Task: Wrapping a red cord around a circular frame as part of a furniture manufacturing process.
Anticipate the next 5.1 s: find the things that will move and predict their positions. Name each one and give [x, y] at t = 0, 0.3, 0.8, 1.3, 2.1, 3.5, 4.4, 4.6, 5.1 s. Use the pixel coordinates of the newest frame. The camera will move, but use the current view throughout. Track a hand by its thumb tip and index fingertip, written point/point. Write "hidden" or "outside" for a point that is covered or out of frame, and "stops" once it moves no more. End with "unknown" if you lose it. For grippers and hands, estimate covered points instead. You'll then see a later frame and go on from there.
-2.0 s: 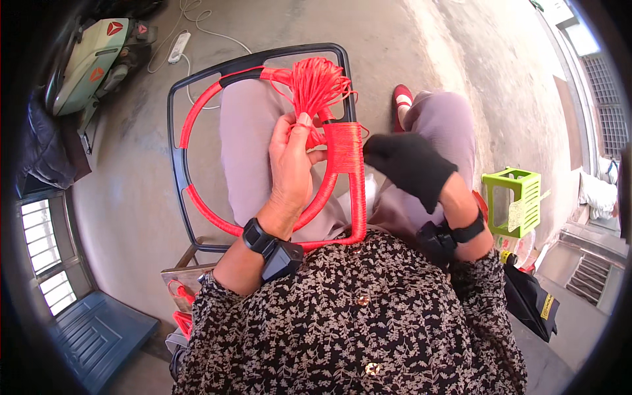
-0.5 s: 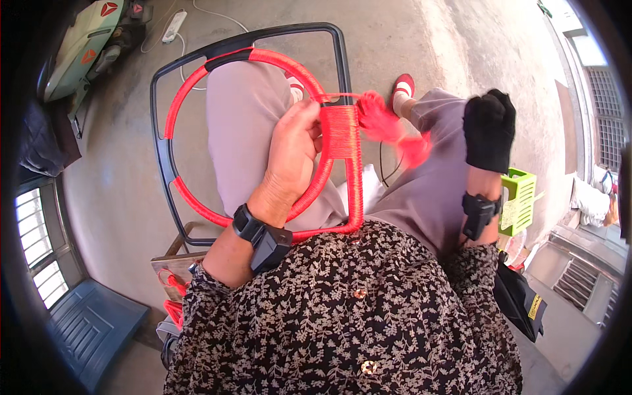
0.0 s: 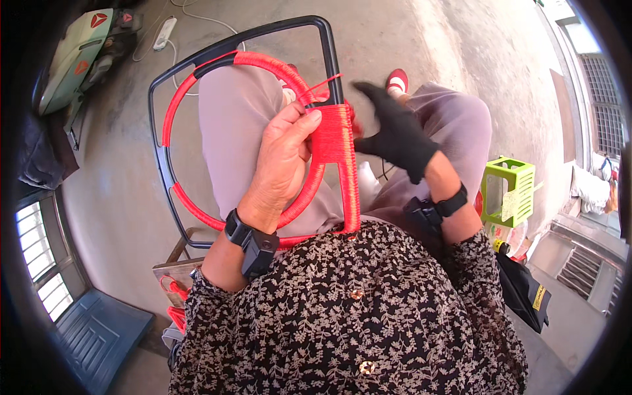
bundle of red cord: [353, 122] [357, 124] [367, 127] [377, 131] [433, 103] [501, 138] [359, 115] [297, 114] [359, 99]
left hand: [315, 111]/[325, 101] [319, 112]/[328, 100] [319, 109]/[329, 101] [331, 113]/[339, 106] [329, 111]/[339, 103] [344, 119]/[355, 119] [319, 117]/[323, 107] [309, 115]/[305, 101] [304, 127]/[281, 98]
right hand: [354, 137]/[361, 88] [323, 156]/[313, 131] [340, 131]/[343, 107] [376, 134]/[365, 115] [440, 101]/[424, 81] [519, 122]/[504, 113] [342, 164]/[338, 144] [358, 84]/[359, 63] [346, 100]/[343, 76]

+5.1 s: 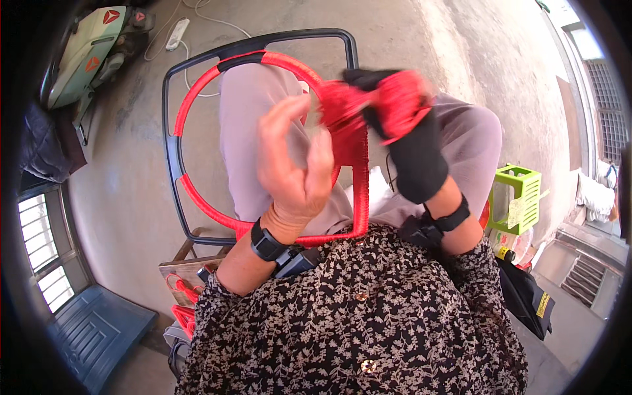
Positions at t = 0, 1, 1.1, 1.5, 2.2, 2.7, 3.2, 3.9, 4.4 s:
bundle of red cord: [373, 105] [385, 79] [387, 79] [387, 86] [386, 87] [525, 122] [396, 143] [416, 137] [409, 122]
left hand: [320, 130]/[299, 102] [332, 112]/[334, 105] [335, 113]/[335, 107] [343, 123]/[340, 119] [344, 125]/[340, 125] [325, 118]/[324, 114] [321, 115]/[322, 114] [320, 113]/[322, 114] [326, 112]/[352, 114]
right hand: [361, 105]/[358, 82] [360, 64]/[363, 69] [362, 64]/[366, 68] [365, 71]/[368, 78] [363, 74]/[364, 78] [542, 107]/[531, 103] [390, 112]/[376, 119] [422, 102]/[410, 110] [407, 91]/[407, 101]

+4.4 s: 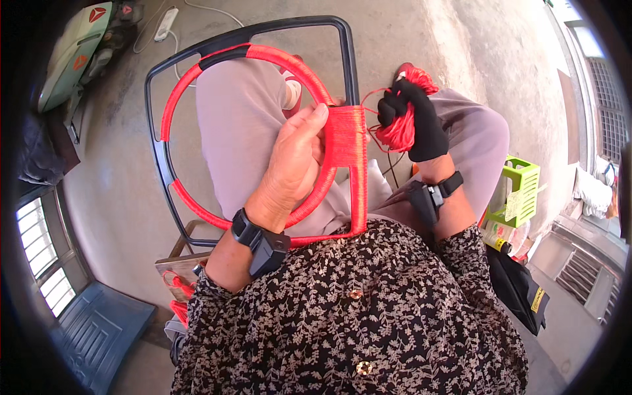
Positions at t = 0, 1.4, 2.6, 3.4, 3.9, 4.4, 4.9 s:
bundle of red cord: [404, 115] [293, 92] [496, 105] [374, 122] [401, 135] [398, 131] [549, 161]
left hand: [317, 104]/[345, 107] [319, 107]/[325, 97] [311, 113]/[305, 108] [324, 115]/[317, 111] [321, 111]/[318, 106] [327, 111]/[327, 110] [340, 124]/[346, 121]
right hand: [403, 82]/[403, 93] [343, 115]/[332, 93] [526, 92]/[506, 84] [350, 103]/[352, 101] [383, 110]/[382, 114] [395, 91]/[382, 101] [568, 161]/[552, 145]

